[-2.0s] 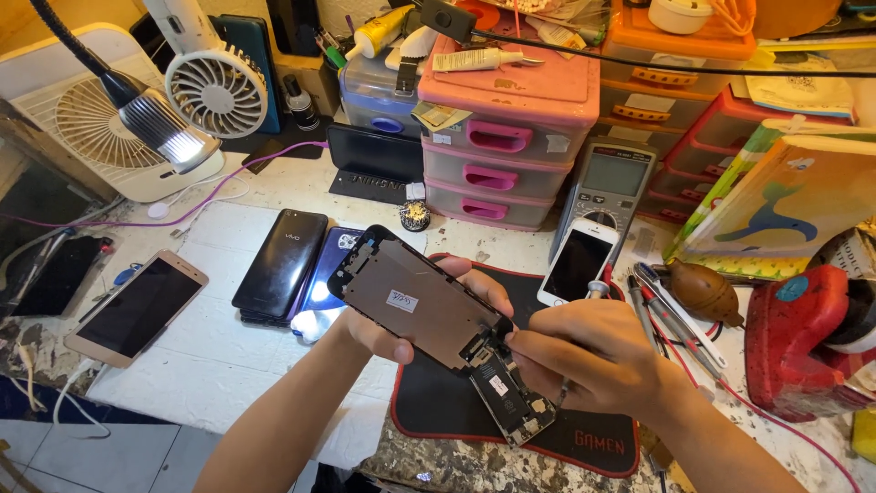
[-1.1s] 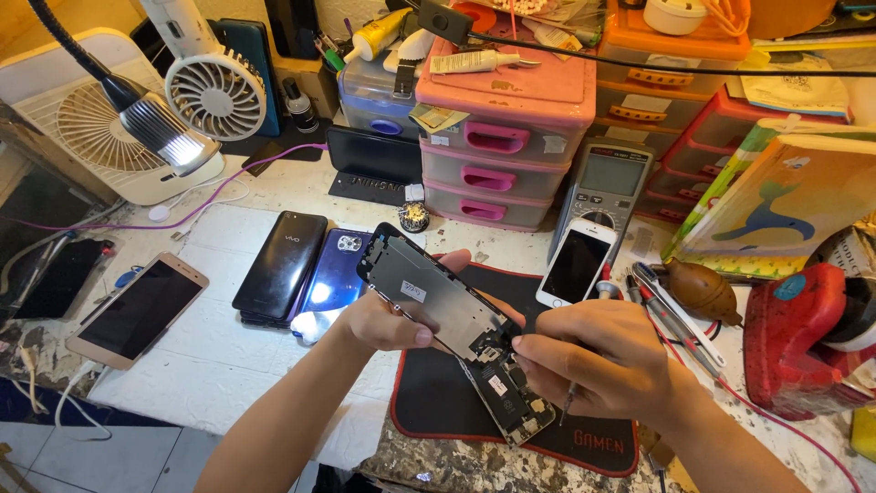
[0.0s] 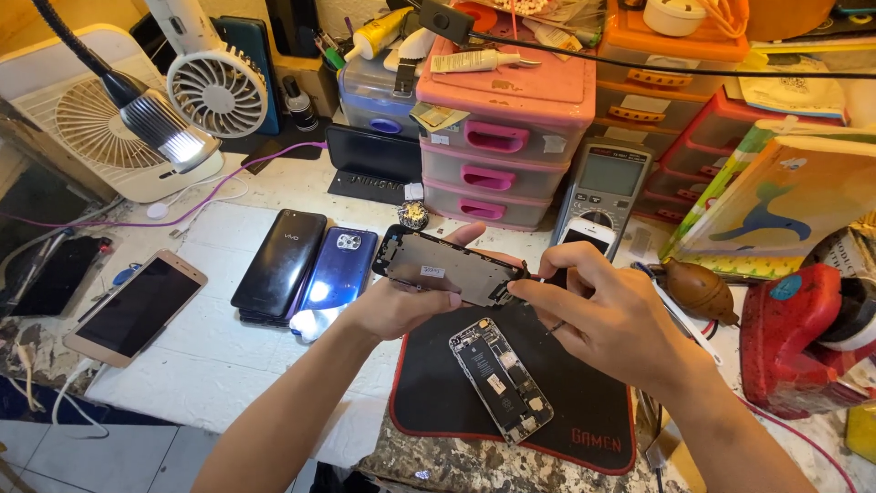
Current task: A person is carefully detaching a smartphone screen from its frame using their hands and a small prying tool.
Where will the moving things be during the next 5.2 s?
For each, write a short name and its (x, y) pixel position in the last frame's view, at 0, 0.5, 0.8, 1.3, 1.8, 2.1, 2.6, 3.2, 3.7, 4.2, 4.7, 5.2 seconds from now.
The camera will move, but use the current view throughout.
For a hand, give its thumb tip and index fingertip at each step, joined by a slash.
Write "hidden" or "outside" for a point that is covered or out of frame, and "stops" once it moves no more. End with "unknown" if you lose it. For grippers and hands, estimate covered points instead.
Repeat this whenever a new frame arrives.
smartphone screen assembly with metal backplate: (448, 268) (449, 266) (448, 265) (447, 260) (444, 258) (446, 258) (446, 260) (453, 266) (463, 257) (465, 257) (468, 252) (465, 245)
small thin metal prying tool: (568, 316) (574, 313) (573, 313) (563, 316) (574, 320) (563, 315) (571, 300) (567, 304) (553, 307) (550, 303) (553, 309) (542, 315)
left hand: (461, 297)/(480, 225) (460, 299)/(481, 223) (461, 297)/(478, 223) (461, 296)/(481, 222) (449, 296)/(470, 212) (456, 297)/(479, 226) (456, 299)/(479, 216) (458, 295)/(469, 297) (476, 279)/(488, 248) (484, 279)/(490, 254) (497, 314)/(481, 256) (492, 309)/(475, 251)
right hand: (545, 293)/(521, 289) (548, 285)/(540, 290) (553, 284)/(533, 281) (554, 289)/(524, 290) (535, 293)/(531, 289) (526, 299)/(521, 291) (533, 295)/(519, 284) (528, 306)/(509, 286) (524, 300)/(512, 301) (527, 291)/(517, 289) (520, 291)/(511, 293) (518, 297)/(510, 297)

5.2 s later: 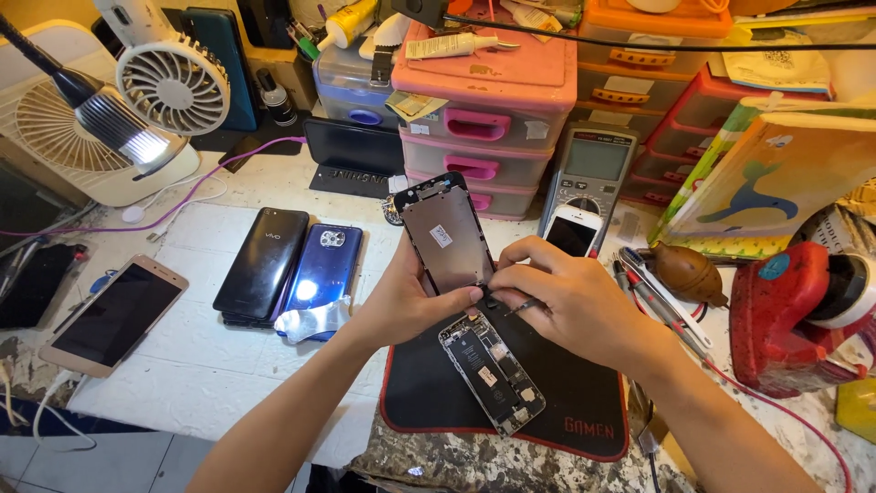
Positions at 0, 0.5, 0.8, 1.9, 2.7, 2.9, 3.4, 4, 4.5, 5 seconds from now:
smartphone screen assembly with metal backplate: (446, 237) (451, 243) (453, 244) (423, 241) (416, 223) (417, 223) (420, 230) (427, 234) (444, 245) (446, 246)
small thin metal prying tool: (527, 305) (529, 307) (537, 295) (509, 329) (516, 319) (516, 320) (525, 306) (524, 297) (535, 303) (527, 329)
left hand: (477, 301)/(458, 242) (478, 300)/(460, 236) (479, 298)/(461, 237) (476, 268)/(414, 217) (442, 253)/(401, 211) (447, 253)/(407, 207) (466, 262)/(424, 215) (458, 256)/(434, 212) (445, 246)/(456, 232) (452, 255)/(457, 230)
right hand: (502, 289)/(493, 289) (502, 299)/(493, 294) (510, 284)/(498, 284) (487, 296)/(481, 292) (489, 292)/(486, 296) (494, 290)/(489, 294) (496, 285)/(488, 287) (498, 303)/(476, 272) (492, 291)/(481, 264) (484, 299)/(476, 302)

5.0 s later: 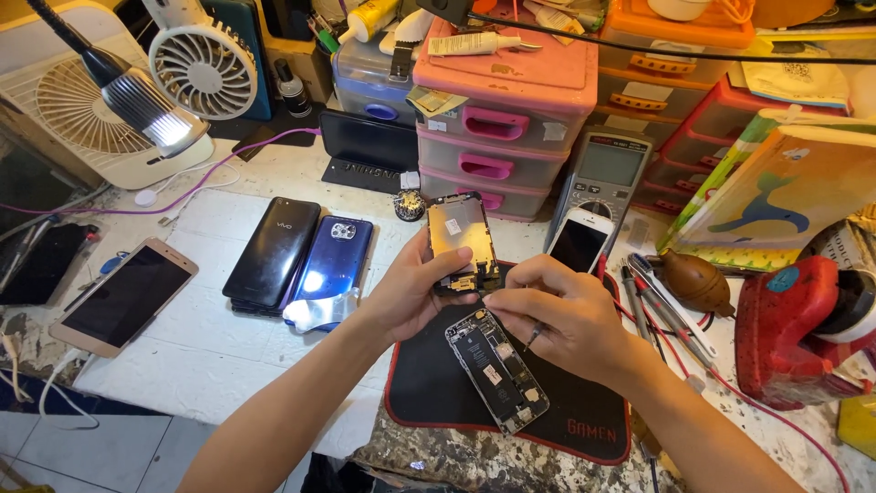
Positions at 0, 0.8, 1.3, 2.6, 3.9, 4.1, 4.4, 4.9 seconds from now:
smartphone screen assembly with metal backplate: (461, 242) (459, 230) (456, 239) (451, 225) (456, 219) (458, 220) (460, 225) (454, 218)
small thin metal prying tool: (539, 329) (561, 312) (556, 323) (534, 305) (549, 259) (551, 259) (554, 264) (549, 294)
left hand: (466, 252)/(470, 227) (469, 268)/(459, 204) (472, 276)/(470, 208) (477, 286)/(426, 180) (477, 282)/(430, 183) (478, 284)/(437, 189) (470, 285)/(442, 195) (472, 280)/(430, 184)
right hand: (498, 297)/(490, 299) (498, 323)/(474, 328) (492, 332)/(470, 336) (510, 313)/(495, 292) (523, 262)/(518, 254) (522, 263)/(517, 257) (514, 269)/(520, 265) (527, 271)/(504, 275)

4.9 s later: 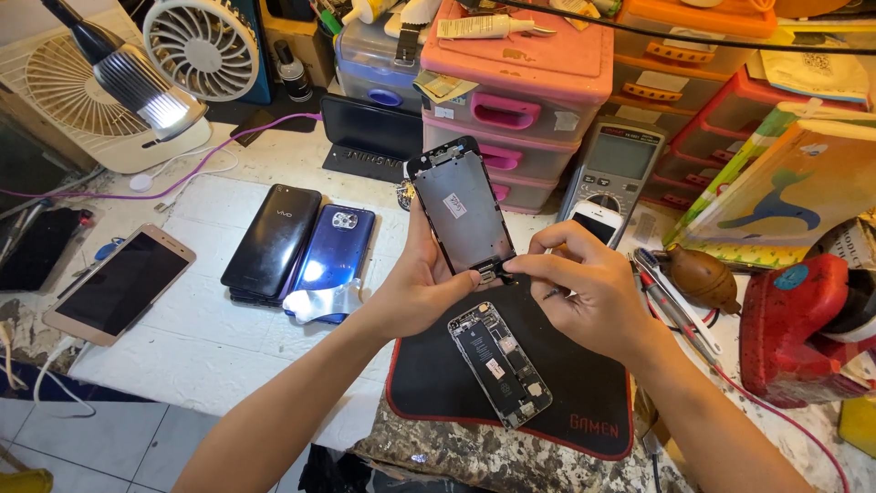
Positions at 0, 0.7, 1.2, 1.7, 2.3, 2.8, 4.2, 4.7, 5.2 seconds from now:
left hand: (479, 274)/(437, 174) (474, 277)/(430, 171) (474, 277)/(431, 176) (477, 278)/(434, 174) (480, 280)/(437, 171) (488, 282)/(449, 179) (480, 285)/(463, 231) (494, 300)/(476, 221) (493, 304)/(473, 210)
right hand: (536, 265)/(512, 269) (531, 281)/(510, 292) (531, 281)/(510, 290) (534, 275)/(511, 277) (535, 272)/(512, 268) (530, 277)/(496, 268) (518, 290)/(500, 283) (520, 286)/(508, 278) (525, 274)/(504, 284)

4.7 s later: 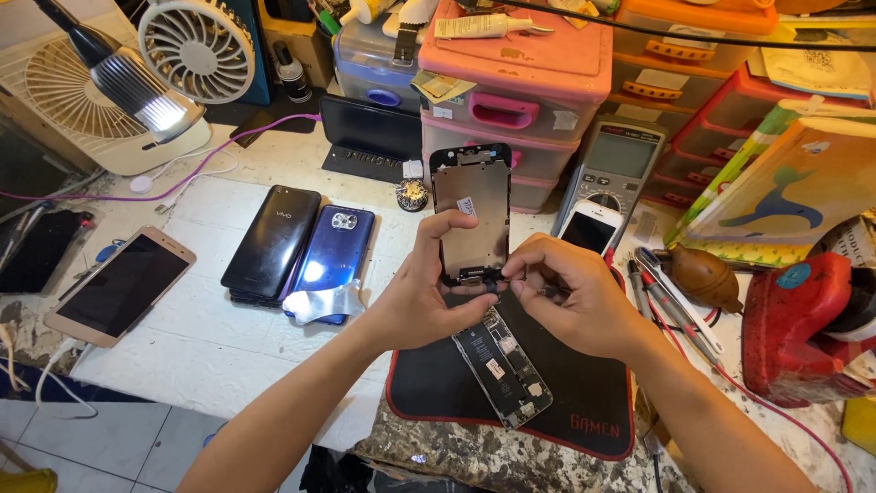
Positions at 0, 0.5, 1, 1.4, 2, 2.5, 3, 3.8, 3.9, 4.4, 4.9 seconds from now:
smartphone screen assembly with metal backplate: (471, 215) (470, 212) (471, 216) (471, 215) (478, 228) (495, 243) (500, 238) (490, 234) (490, 233) (477, 224) (470, 222)
small thin metal prying tool: (550, 288) (555, 288) (546, 293) (547, 295) (544, 300) (539, 309) (546, 304) (541, 319) stops
left hand: (492, 300)/(473, 221) (490, 304)/(470, 210) (490, 301)/(473, 212) (486, 297)/(471, 202) (494, 306)/(502, 246) (504, 324)/(513, 296) (493, 303)/(497, 294) (472, 320)/(481, 316) (471, 319)/(479, 317) (472, 307)/(473, 307) (480, 301)/(481, 285)
right hand: (518, 286)/(505, 278) (523, 274)/(502, 284) (516, 278)/(502, 275) (518, 282)/(502, 278) (509, 283)/(496, 287) (512, 294)/(497, 300) (510, 296)/(499, 281) (508, 313)/(491, 315) (509, 313)/(494, 315) (509, 293)/(503, 299) (511, 294)/(506, 300)

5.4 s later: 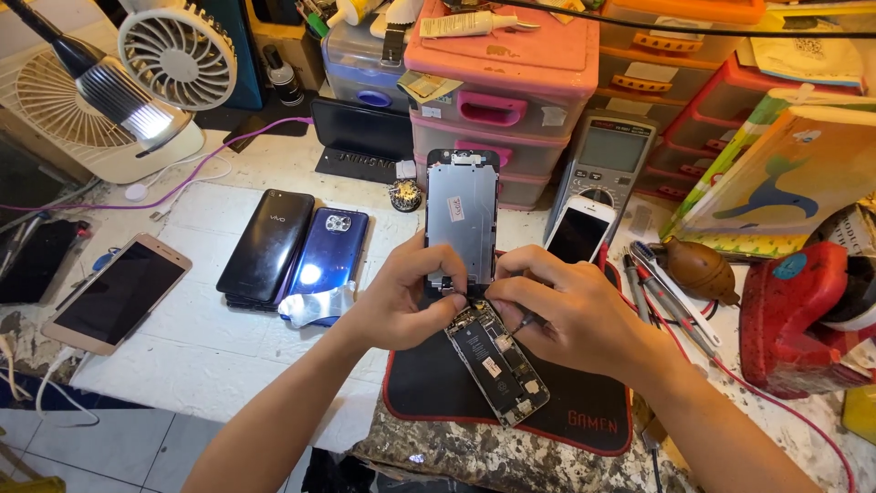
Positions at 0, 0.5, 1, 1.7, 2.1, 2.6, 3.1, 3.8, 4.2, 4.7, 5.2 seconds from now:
smartphone screen assembly with metal backplate: (461, 220) (461, 221) (463, 222) (462, 222) (466, 228) (475, 235) (474, 235) (468, 230) (461, 225) (452, 221) (454, 223)
small thin metal prying tool: (530, 318) (528, 321) (525, 318) (526, 323) (523, 334) (520, 347) (520, 339) (522, 325) (517, 321) (519, 317) (534, 291)
left hand: (459, 298)/(466, 294) (453, 304)/(460, 304) (460, 303)/(461, 306) (452, 300)/(457, 299) (444, 306)/(442, 300) (435, 310)/(437, 302) (437, 305)/(435, 299) (442, 299)/(440, 296) (445, 305)/(440, 304) (445, 302)/(450, 307) (447, 304)/(451, 306)
right hand: (503, 296)/(499, 304) (499, 303)/(497, 307) (502, 295)/(488, 296) (496, 295)/(478, 298) (493, 309)/(477, 299) (486, 322)/(468, 309) (490, 315)/(476, 304) (488, 312)/(479, 290) (484, 312)/(478, 293) (493, 294)/(484, 298) (494, 282)/(494, 257)

